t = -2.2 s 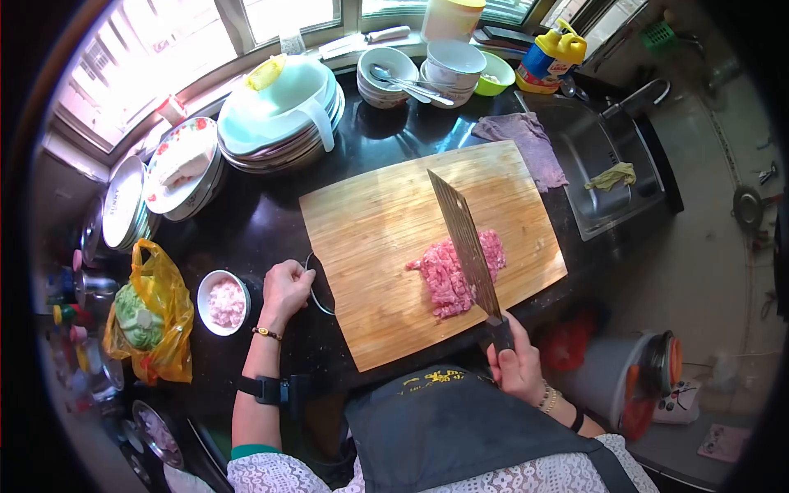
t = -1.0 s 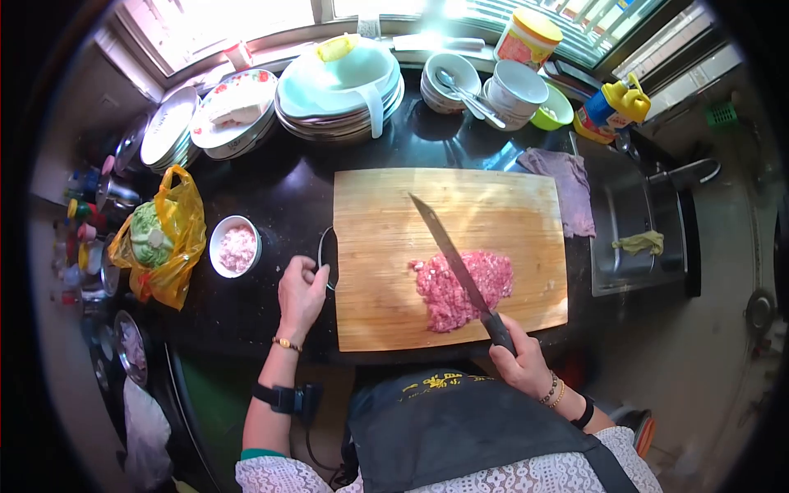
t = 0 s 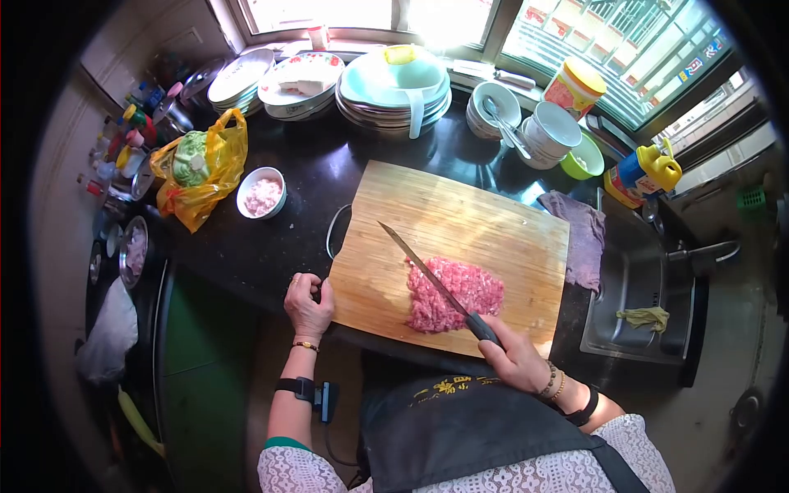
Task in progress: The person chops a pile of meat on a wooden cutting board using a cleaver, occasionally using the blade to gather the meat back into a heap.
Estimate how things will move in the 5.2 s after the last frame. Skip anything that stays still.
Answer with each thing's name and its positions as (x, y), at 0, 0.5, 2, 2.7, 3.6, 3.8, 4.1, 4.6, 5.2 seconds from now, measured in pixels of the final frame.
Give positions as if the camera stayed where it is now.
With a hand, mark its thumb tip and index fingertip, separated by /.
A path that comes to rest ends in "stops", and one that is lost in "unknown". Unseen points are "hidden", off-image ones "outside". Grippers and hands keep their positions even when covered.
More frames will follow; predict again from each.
cleaver with dark handle: (435, 282) (440, 286) (466, 280) (449, 276) (423, 272) (423, 272) (415, 274) (483, 288) (481, 291)
left hand: (325, 282)/(318, 287) (324, 282)/(316, 287) (323, 280)/(319, 287) (342, 220)/(328, 229) (353, 209)/(333, 216) stops
right hand: (478, 340)/(473, 319) (477, 336)/(472, 320) (498, 335)/(493, 316) (448, 353)/(468, 315) (415, 344)/(440, 308) (413, 346)/(438, 311) (413, 345)/(434, 309) (452, 363)/(480, 336) (451, 364)/(476, 340)

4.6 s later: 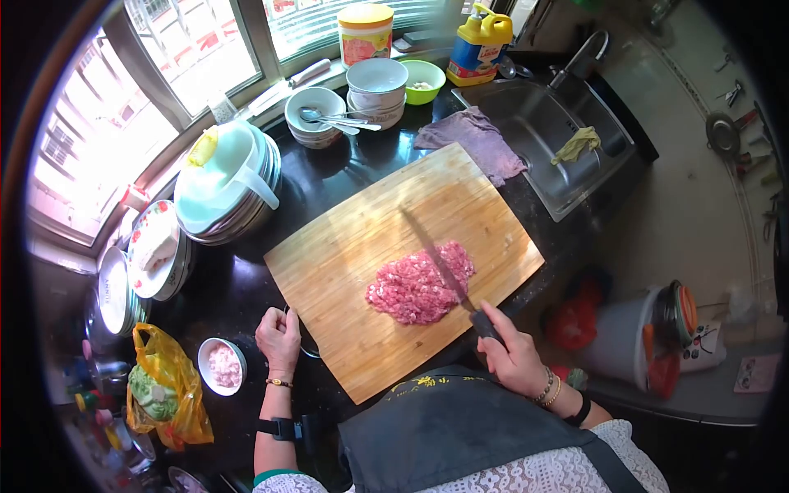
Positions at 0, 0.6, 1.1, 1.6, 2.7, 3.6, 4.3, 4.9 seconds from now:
cleaver with dark handle: (445, 269) (446, 272) (441, 280) (483, 251) (466, 273) (448, 276) (434, 278) (428, 276)
right hand: (481, 344)/(480, 305) (481, 345)/(480, 310) (476, 344)/(473, 312) (502, 325)/(502, 293) (493, 331)/(491, 305) (478, 341)/(476, 309) (473, 349)/(466, 313) (469, 348)/(460, 318)

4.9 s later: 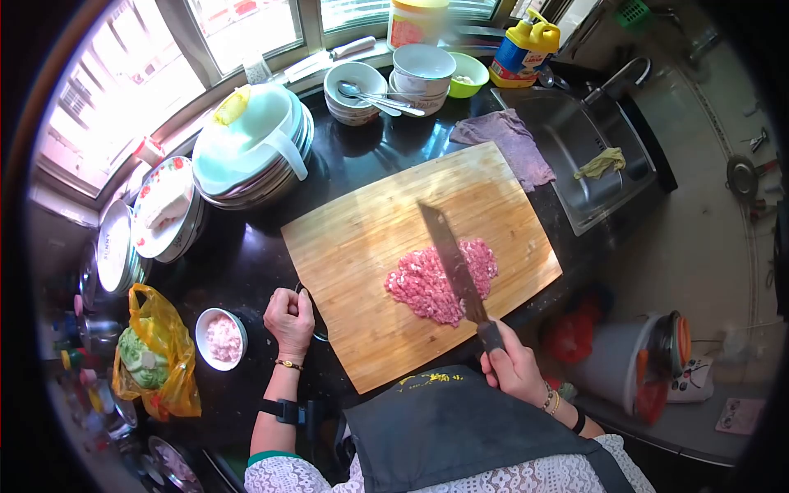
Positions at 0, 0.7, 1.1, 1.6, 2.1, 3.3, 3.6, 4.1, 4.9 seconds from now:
cleaver with dark handle: (456, 271) (442, 280) (424, 298) (429, 288) (425, 293) (411, 314) (409, 315) (406, 321) (403, 319)
right hand: (488, 349)/(481, 318) (475, 355)/(470, 331) (461, 356)/(458, 336) (468, 362)/(465, 338) (463, 360)/(460, 344) (452, 373)/(451, 355) stops

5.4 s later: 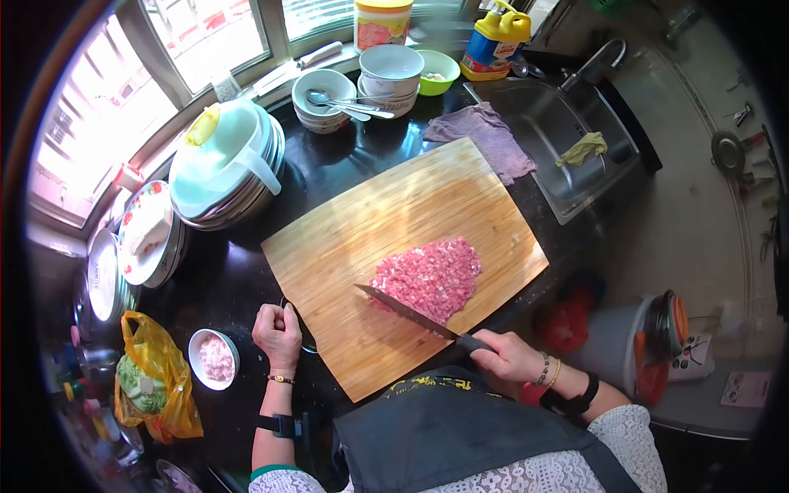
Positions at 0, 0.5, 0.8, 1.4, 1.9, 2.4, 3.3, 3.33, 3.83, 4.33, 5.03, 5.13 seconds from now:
cleaver with dark handle: (418, 318) (445, 282) (461, 252) (474, 244) (491, 248) (469, 258) (487, 271) (488, 271) (472, 268) (496, 252) (463, 267) (466, 268)
pile of pink minced meat: (428, 279) (441, 261) (423, 249) (437, 259) stops
right hand: (470, 358)/(468, 347) (490, 323)/(491, 318) (509, 291)/(490, 291) (492, 321)/(496, 286) (506, 323)/(509, 290) (489, 324)/(489, 294) (506, 335)/(508, 307) (506, 336)/(508, 307) (497, 333)/(499, 304) (499, 337)/(500, 306) (490, 336)/(488, 308) (492, 336)/(488, 309)

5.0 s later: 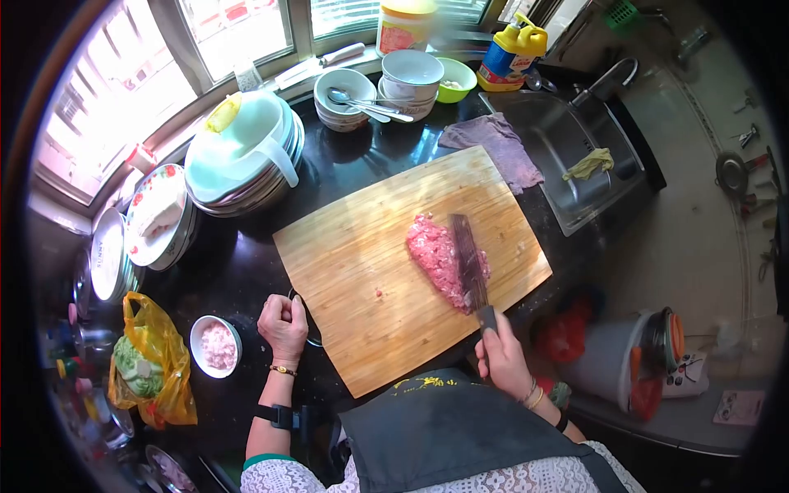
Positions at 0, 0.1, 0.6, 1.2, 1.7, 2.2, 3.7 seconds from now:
cleaver with dark handle: (472, 270) (474, 270) (463, 270) (466, 254) (452, 213) (444, 234) (448, 263)
left hand: (295, 298)/(289, 314) (294, 299)/(289, 315) (295, 298)/(289, 313) (295, 298)/(289, 314) (304, 321)/(300, 333) (337, 358)/(332, 362) (339, 351)/(329, 362)
right hand: (495, 338)/(494, 310) (496, 337)/(493, 311) (487, 336)/(485, 311) (492, 337)/(492, 304) (510, 271)/(500, 250) (507, 256)/(498, 246) (517, 273)/(509, 268)

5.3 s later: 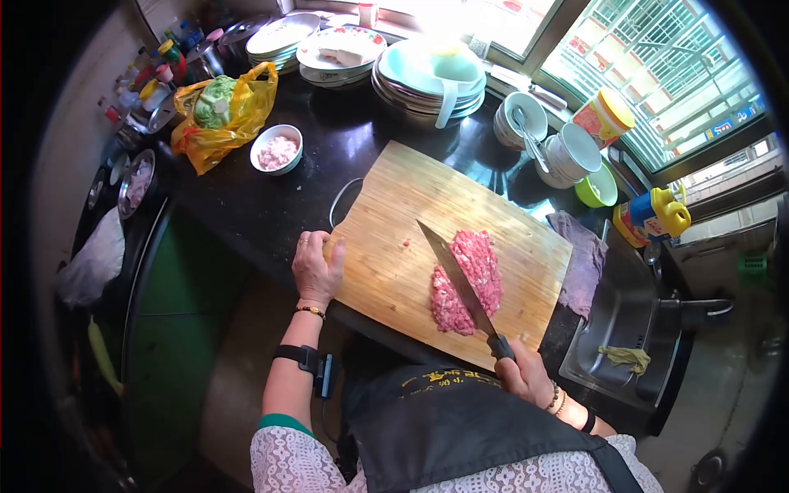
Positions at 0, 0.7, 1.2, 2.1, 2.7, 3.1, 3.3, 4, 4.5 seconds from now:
cleaver with dark handle: (462, 287) (445, 303) (451, 294) (445, 281) (510, 263) (513, 255) (494, 258) (511, 292) (519, 290)
pile of pink minced meat: (466, 282) (466, 282) (466, 282) (466, 282) (466, 282) (466, 282) (464, 284) (472, 301) (472, 301)
right hand: (496, 360)/(495, 352) (481, 366)/(485, 359) (487, 356)/(488, 350) (483, 333)/(485, 333) (544, 312)/(542, 316) (544, 286)/(546, 303) (527, 283)/(531, 295) (521, 371)/(538, 331) (505, 355)/(519, 334)

